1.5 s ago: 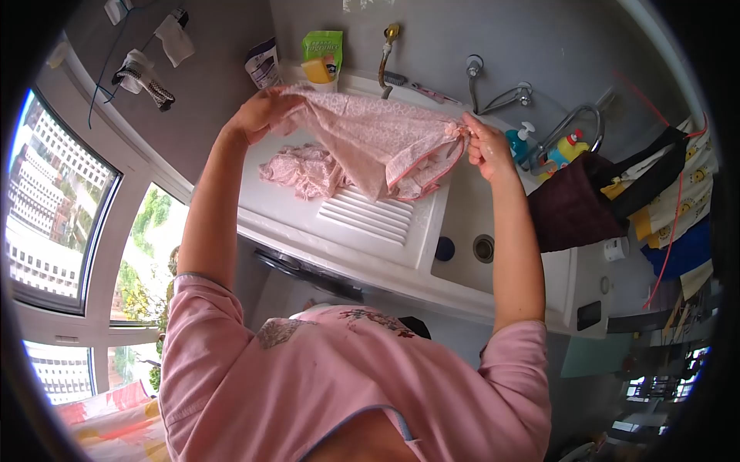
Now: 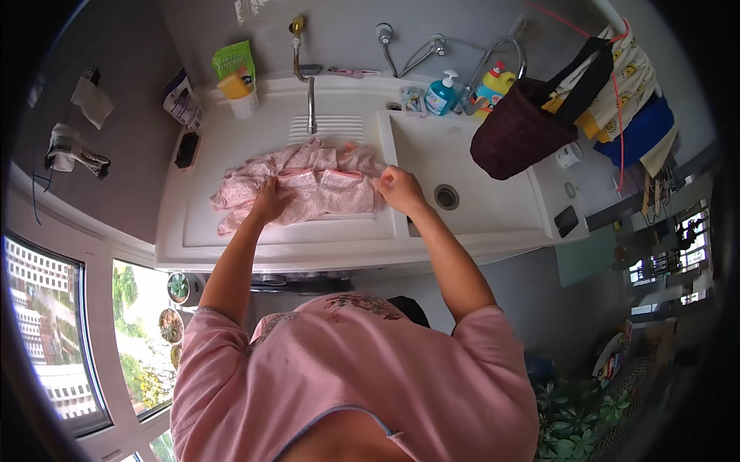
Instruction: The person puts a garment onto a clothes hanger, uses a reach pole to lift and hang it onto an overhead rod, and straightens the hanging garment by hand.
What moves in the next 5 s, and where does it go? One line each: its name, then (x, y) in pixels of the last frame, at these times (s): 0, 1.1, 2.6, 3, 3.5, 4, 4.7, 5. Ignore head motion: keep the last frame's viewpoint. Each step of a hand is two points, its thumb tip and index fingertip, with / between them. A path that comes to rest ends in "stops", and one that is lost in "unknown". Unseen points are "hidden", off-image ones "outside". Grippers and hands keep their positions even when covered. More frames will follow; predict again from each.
pink patterned dress: (306, 188) (332, 177) (319, 180) (310, 187) stops
left hand: (291, 193)/(279, 177) (346, 203)/(329, 202) (327, 225)/(320, 195) (415, 246)/(394, 226) (407, 246)/(393, 227) (410, 245)/(396, 226) stops
right hand: (376, 178)/(388, 178) (321, 207)/(317, 206) (423, 214)/(430, 197) (649, 231)/(652, 230) (674, 188)/(674, 185) (674, 173)/(675, 164) (674, 168)/(674, 167) (672, 163)/(671, 161)

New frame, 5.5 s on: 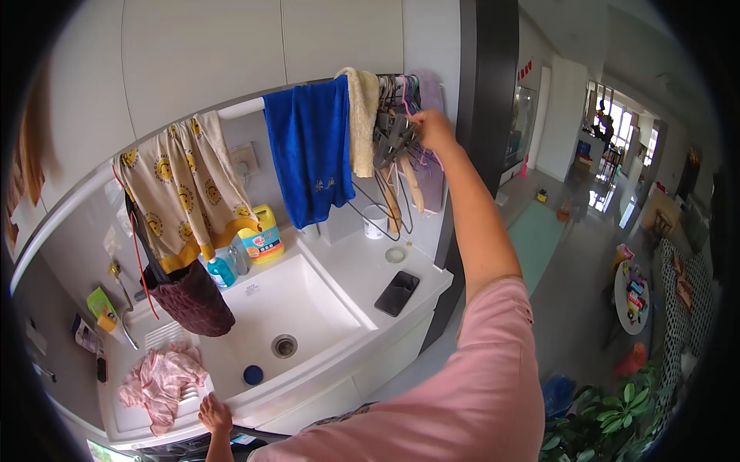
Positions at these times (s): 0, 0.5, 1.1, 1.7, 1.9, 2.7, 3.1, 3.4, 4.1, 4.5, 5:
pink patterned dress: (163, 382) (163, 382) (163, 382) (163, 382) (163, 382) (163, 382) (163, 382) (163, 382) (161, 386) (162, 387) (137, 394)
pink plastic clothes hanger: (416, 125) (422, 121) (422, 108) (445, 104) (463, 117) (461, 396) (308, 404) (250, 382) (237, 374) (173, 353) (108, 340)
right hand: (410, 123)/(412, 125) (427, 129)/(429, 119) (440, 119)/(438, 116) (470, 100)/(473, 100) (498, 127)/(503, 126) (460, 384)/(441, 360) (304, 407)/(309, 400) (241, 379)/(245, 381) (229, 374)/(234, 377) (166, 357)/(170, 367) (103, 342)/(109, 354)

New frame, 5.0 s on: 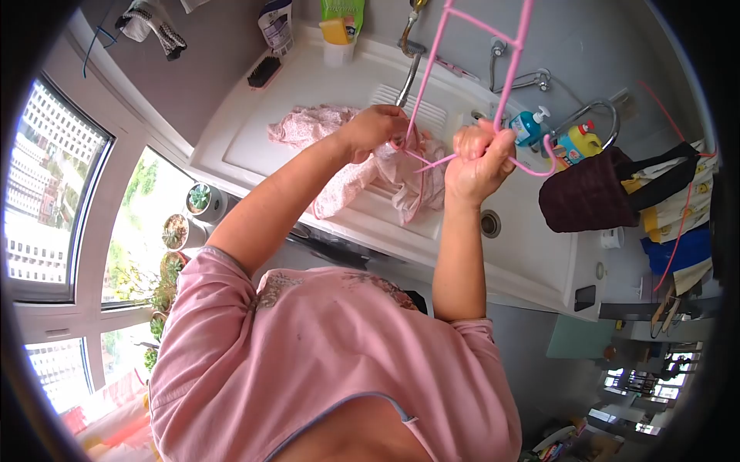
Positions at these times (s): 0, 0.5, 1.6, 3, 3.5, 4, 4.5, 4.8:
pink patterned dress: (364, 165) (374, 138) (354, 152) (366, 163) stops
pink plastic clothes hanger: (474, 110) (482, 109) (398, 160) (416, 155) stops
left hand: (411, 126)/(414, 130) (413, 83)/(411, 85) (339, 96)/(330, 94) (370, 196)/(367, 196) (372, 207)/(361, 207) (371, 211)/(358, 208) (371, 212)/(362, 208) (369, 209)/(364, 208)
right hand: (516, 134)/(481, 140) (511, 123)/(485, 131) (408, 164)/(415, 167) (426, 148)/(428, 140) (423, 137)/(421, 138) (412, 142)/(418, 134) (444, 150)/(449, 142) (388, 196)/(389, 193)

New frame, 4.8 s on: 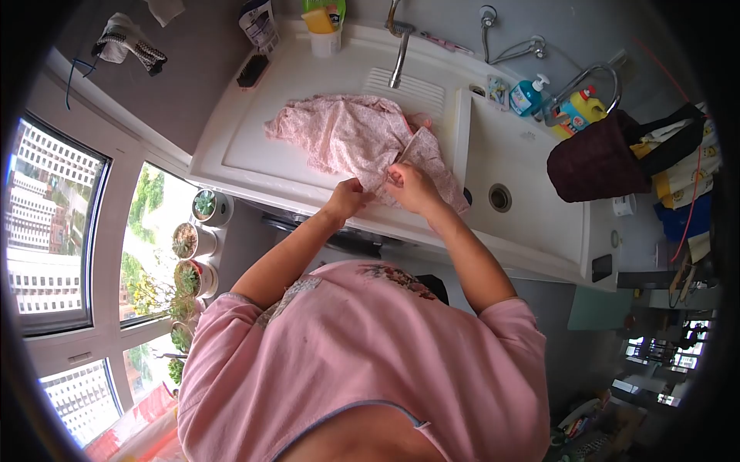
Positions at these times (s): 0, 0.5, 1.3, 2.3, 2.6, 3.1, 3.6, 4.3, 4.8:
pink patterned dress: (370, 147) (372, 148) (380, 154) (365, 37) (373, 69) outside (400, 7) (418, 41) (446, 71)
pink plastic clothes hanger: (416, 133) (416, 133) (422, 134) outside outside hidden hidden hidden hidden
left hand: (375, 195)/(369, 194) (381, 196)/(363, 199) (359, 161)/(351, 158) outside outside (326, 63)/(267, 32) (365, 121)/(358, 115) (338, 100)/(353, 99) (382, 132)/(382, 116)
right hand: (392, 180)/(393, 177) (392, 184)/(392, 178) (435, 170)/(444, 167) (541, 31)/(550, 40) (505, 39)/(522, 52) (601, 31)/(609, 51) (604, 29)/(611, 57) (521, 136)/(557, 124) (414, 96)/(425, 84)

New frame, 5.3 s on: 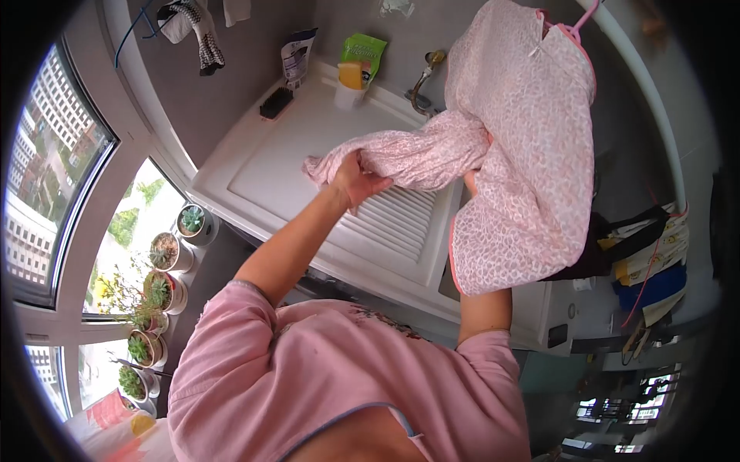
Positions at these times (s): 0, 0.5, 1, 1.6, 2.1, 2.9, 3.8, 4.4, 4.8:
pink patterned dress: (497, 156) (511, 161) (494, 156) (494, 161) (487, 161) (489, 170) (412, 160) (423, 153) (461, 148)
left hand: (361, 144)/(382, 152) (361, 168)/(395, 172) (413, 201)/(431, 218) (421, 216)/(443, 216) (430, 224)/(413, 217) (390, 206)/(398, 210) (370, 187)/(404, 196) (408, 208)/(396, 175) (417, 208)/(442, 213)
right hand: (504, 144)/(490, 128) (477, 170)/(460, 157) (447, 175)/(444, 177) (460, 230)/(434, 208) (491, 194)/(473, 179) (465, 224)/(449, 214) (428, 161)/(429, 158) (446, 176)/(438, 163) (492, 212)/(466, 181)

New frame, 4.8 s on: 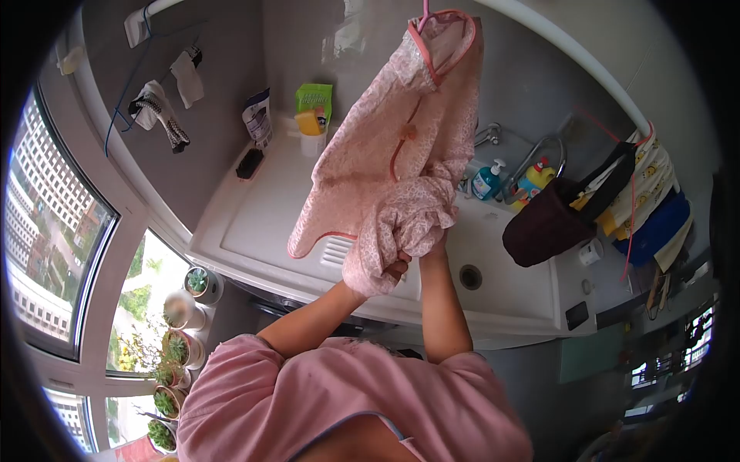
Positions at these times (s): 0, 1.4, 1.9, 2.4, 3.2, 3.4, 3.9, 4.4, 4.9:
pink patterned dress: (399, 162) (379, 132) (387, 170) (384, 160) (399, 178) (407, 174) (383, 110) (386, 119) (435, 165)
left hand: (371, 226)/(395, 225) (342, 186)/(364, 183) (365, 232)/(380, 230) (360, 231)/(369, 222) (375, 239)/(404, 246) (373, 221)/(395, 226) (385, 177)/(384, 161) (387, 189)/(378, 156) (411, 217)/(427, 215)
right hand: (449, 212)/(416, 191) (388, 137)/(407, 141) (406, 215)/(395, 210) (366, 209)/(380, 193) (445, 212)/(412, 186) (425, 178)/(406, 169) (381, 99)/(402, 105) (393, 117)/(404, 121) (440, 214)/(432, 194)

